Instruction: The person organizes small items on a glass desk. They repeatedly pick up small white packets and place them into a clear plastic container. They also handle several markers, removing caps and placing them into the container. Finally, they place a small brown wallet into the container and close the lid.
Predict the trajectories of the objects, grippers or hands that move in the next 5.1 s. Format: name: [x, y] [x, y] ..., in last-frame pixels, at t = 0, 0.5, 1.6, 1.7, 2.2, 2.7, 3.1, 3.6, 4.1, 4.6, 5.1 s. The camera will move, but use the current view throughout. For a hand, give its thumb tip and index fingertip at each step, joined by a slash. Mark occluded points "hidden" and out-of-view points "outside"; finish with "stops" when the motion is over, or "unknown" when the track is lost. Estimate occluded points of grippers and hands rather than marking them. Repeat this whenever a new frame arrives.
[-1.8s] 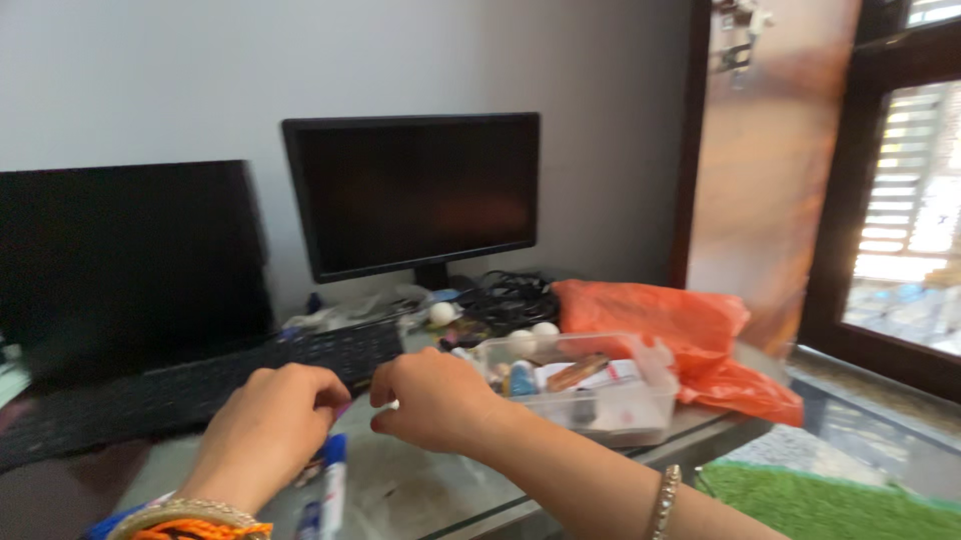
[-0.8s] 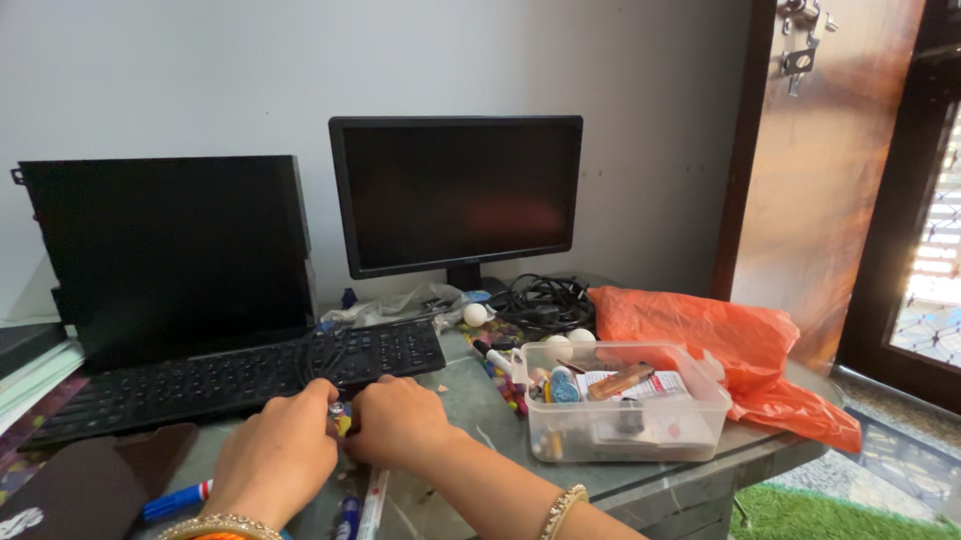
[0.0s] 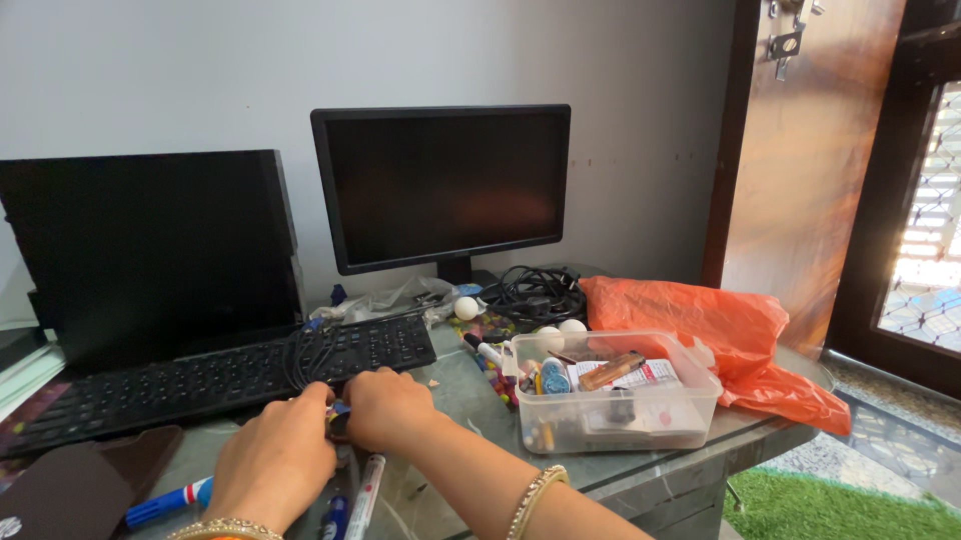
blue glue stick: hidden hidden hidden hidden hidden hidden [225, 539] [282, 429] [345, 413] [472, 314] [617, 357]
small dark round item: [338, 422] [341, 421] [411, 405] [430, 367] hidden hidden hidden hidden hidden hidden hidden
left hand: [323, 446]/[322, 405] [329, 446]/[323, 406] [380, 405]/[382, 385] [412, 387]/[408, 383] [624, 367]/[632, 325] [454, 385]/[452, 366] [181, 497]/[206, 489] [301, 454]/[290, 447] [325, 372]/[334, 447] [480, 336]/[487, 343] [572, 333]/[576, 328]
right hand: [336, 437]/[352, 402] [356, 424]/[362, 403] [415, 406]/[410, 386] [433, 372]/[437, 351] [642, 341]/[622, 336] [488, 373]/[472, 350] outside/[245, 481] [306, 381]/[312, 388] [371, 324]/[367, 363] [467, 279]/[456, 254] [600, 321]/[607, 308]

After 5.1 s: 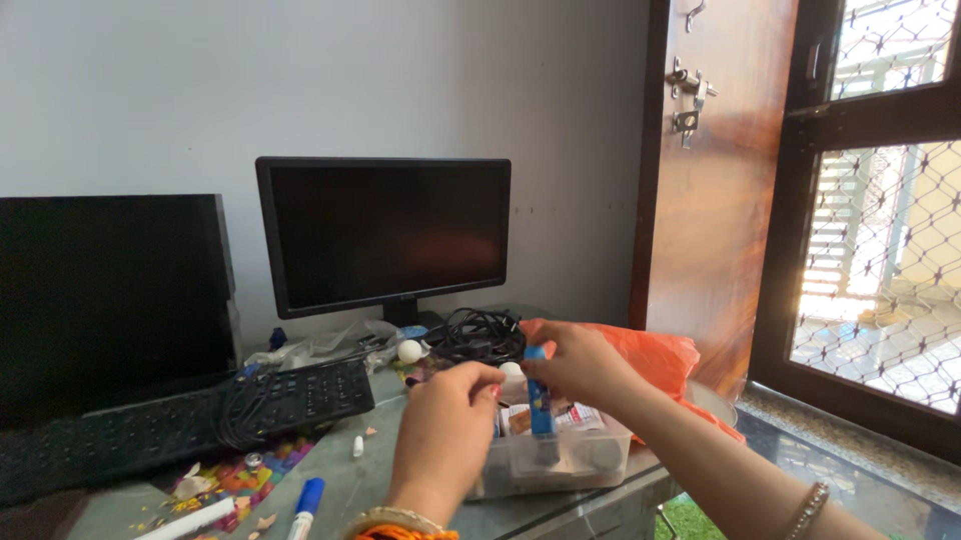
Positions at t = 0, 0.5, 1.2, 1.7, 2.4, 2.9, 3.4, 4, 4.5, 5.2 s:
blue glue stick: [541, 402] [552, 405] [538, 429] stops
white marker with blue cap: [183, 523] [183, 523] [183, 523] [165, 536] [195, 501] [274, 411] [236, 433] [347, 404] [427, 353] [531, 407]
left hand: [495, 383]/[500, 377] [519, 414]/[540, 405] [464, 397]/[466, 397] outside/[138, 529] [186, 440]/[185, 452] [260, 383]/[314, 396] [191, 380]/[206, 381] [330, 372]/[363, 401] [419, 324]/[446, 343] [514, 405]/[510, 401]
right hand: [526, 368]/[534, 354] [575, 376]/[573, 365] [483, 380]/[490, 381] [229, 531]/[213, 506] [184, 529]/[224, 497] [294, 392]/[288, 471] [360, 501]/[339, 432] [367, 394]/[360, 443] [449, 375]/[444, 357] [543, 399]/[541, 387]

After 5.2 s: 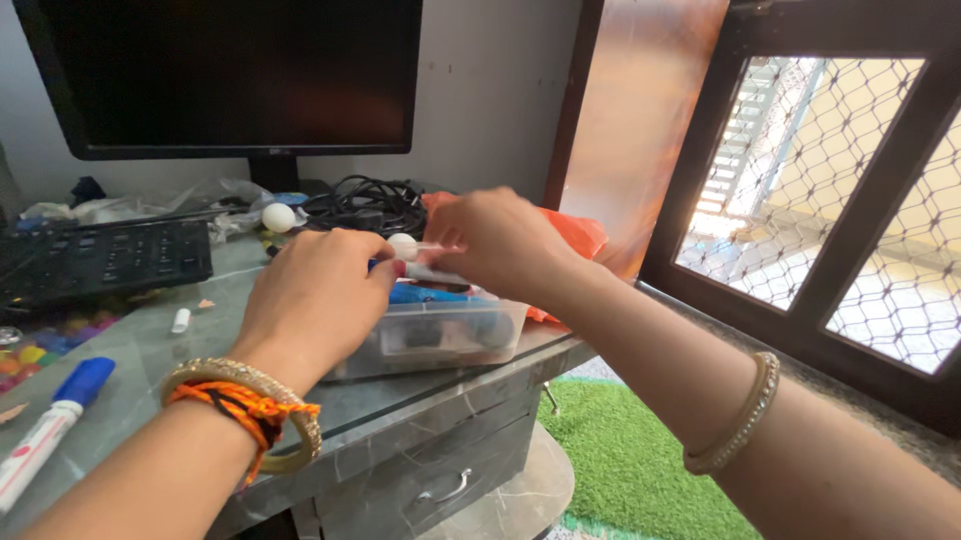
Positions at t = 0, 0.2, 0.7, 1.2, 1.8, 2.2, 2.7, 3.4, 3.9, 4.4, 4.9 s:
white marker with blue cap: [48, 432] [48, 432] [48, 432] [40, 378] outside [8, 371] outside [164, 170] [436, 243] [389, 236] [406, 256]
small silver metal piece: [7, 336] [7, 336] [7, 336] [7, 336] [7, 336] [7, 336] [7, 336] [7, 336] [7, 336] [7, 336] outside
left hand: [395, 262]/[393, 259] [334, 220]/[307, 225] outside outside outside outside outside [117, 102]/[227, 131] [387, 238]/[380, 199] [362, 252]/[368, 231] outside
right hand: [436, 260]/[436, 249] [372, 205]/[366, 172] [80, 441]/outside [104, 376]/[64, 355] outside/[23, 370] [13, 302]/[24, 411] [44, 221]/[85, 196] [229, 260]/[221, 220] [471, 254]/[464, 245] [387, 245]/[394, 230] [101, 324]/[42, 311]

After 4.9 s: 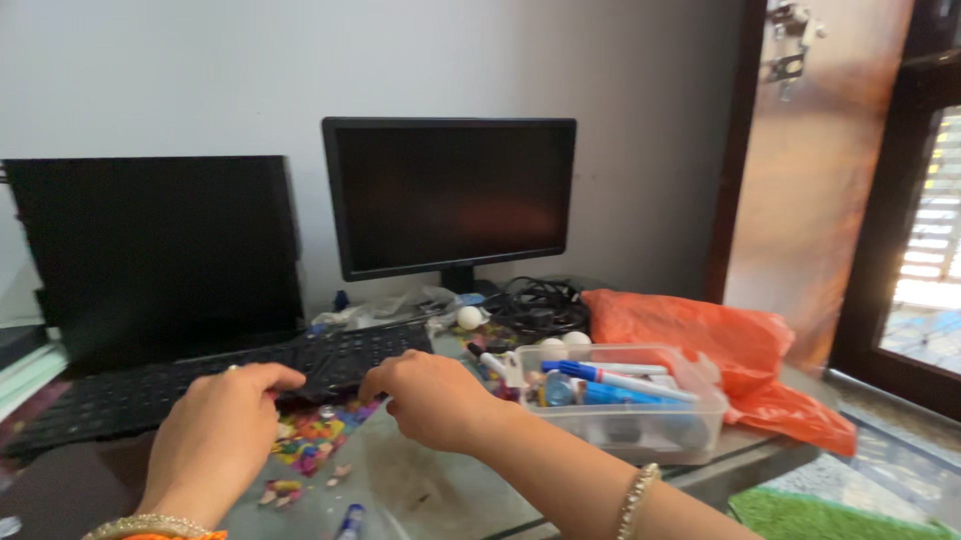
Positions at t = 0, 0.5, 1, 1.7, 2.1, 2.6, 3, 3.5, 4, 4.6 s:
clear plastic container: [619, 402] [619, 402] [619, 402] [619, 402] [619, 402] [619, 402] [619, 402] [619, 402] [638, 404] [536, 392]
dark blue battery: [350, 523] [350, 523] [350, 523] [350, 523] [350, 523] [343, 485] [492, 311] [635, 364] hidden hidden
small silver metal piece: [347, 389] [340, 378] [334, 368] hidden hidden hidden hidden hidden hidden hidden
left hand: [276, 392]/[297, 389] [273, 425]/[300, 401] [336, 380]/[336, 367] [537, 366]/[544, 351] [381, 420]/[383, 416] [350, 496]/[331, 483] [481, 313]/[478, 309] [623, 371]/[621, 341] [572, 363]/[568, 339] [466, 381]/[472, 349]
right hand: [398, 412]/[367, 401] [351, 424]/[313, 414] [371, 390]/[365, 385] [572, 342]/[561, 337] [446, 410]/[433, 398] [372, 481]/[361, 460] [489, 343]/[485, 306] [658, 379]/[635, 363] [643, 398]/[635, 380] [592, 399]/[587, 384]

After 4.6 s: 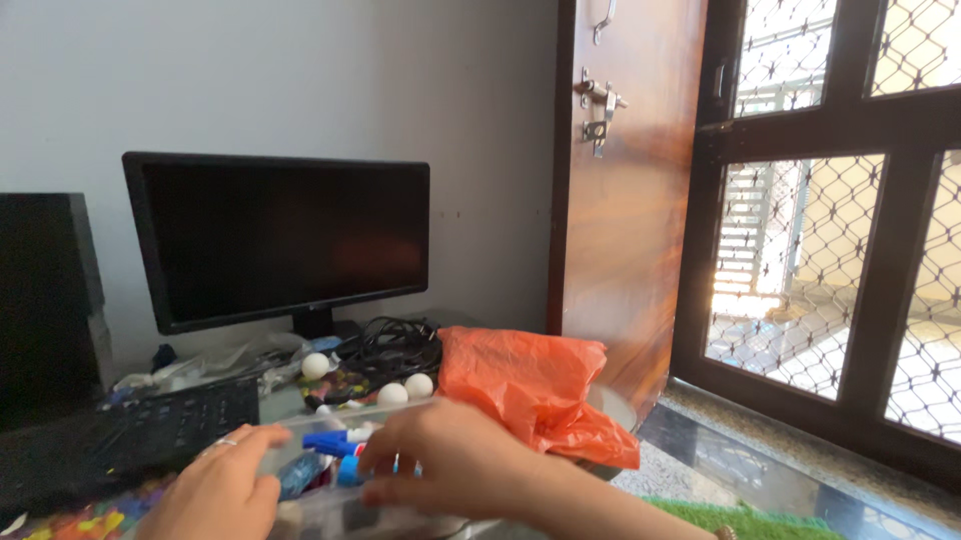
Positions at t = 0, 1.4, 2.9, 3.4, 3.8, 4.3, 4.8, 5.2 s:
clear plastic container: [330, 480] [388, 447] outside outside stops
white marker with black cap: hidden hidden hidden hidden [315, 411] [235, 472] [181, 538] outside
left hand: [268, 472]/[284, 429] [375, 401]/[380, 384] [221, 467]/[213, 486] [306, 414]/[316, 413] [291, 422]/[312, 396] [218, 475]/[214, 474] outside/[164, 529] outside
right hand: [377, 484]/[377, 466] [420, 403]/[409, 385] [334, 429]/[338, 438] [327, 444]/[333, 427] [338, 421]/[336, 407] [275, 472]/[269, 455] [228, 538]/[219, 513] [257, 538]/[245, 519]

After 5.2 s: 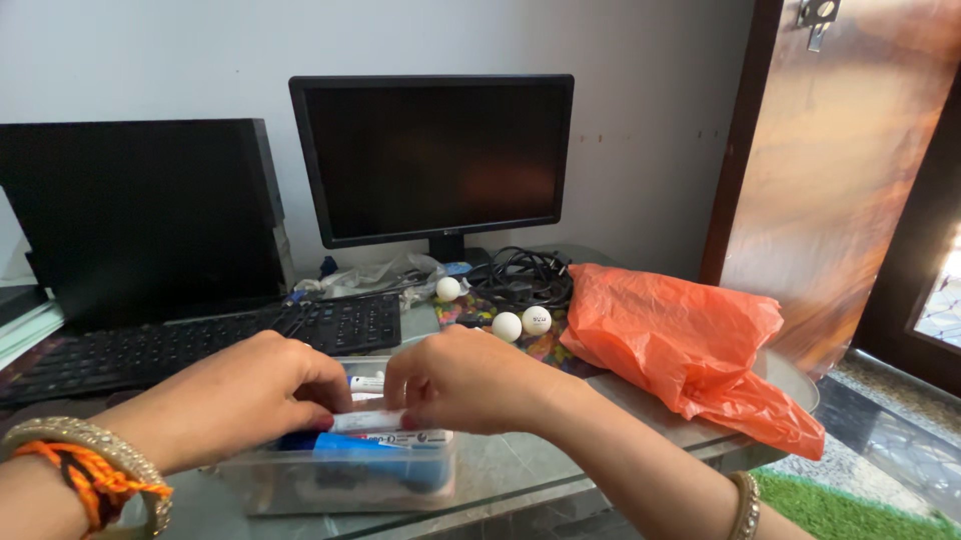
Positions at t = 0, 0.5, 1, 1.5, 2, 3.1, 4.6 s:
white marker with black cap: [360, 422] [386, 405] [415, 399] [443, 393] stops
green pen: [511, 341] [511, 341] [511, 341] [511, 341] [511, 341] [508, 295] hidden
left hand: [336, 423]/[342, 425] [345, 415]/[353, 416] [481, 329]/[488, 329] [436, 324]/[439, 326] [449, 326]/[456, 329] [508, 312]/[497, 302] [486, 329]/[501, 331]
right hand: [410, 426]/[400, 407] [429, 389]/[413, 379] [516, 351]/[500, 332] [477, 357]/[485, 343] [508, 310]/[505, 306] [513, 292]/[514, 296] [537, 350]/[531, 337]

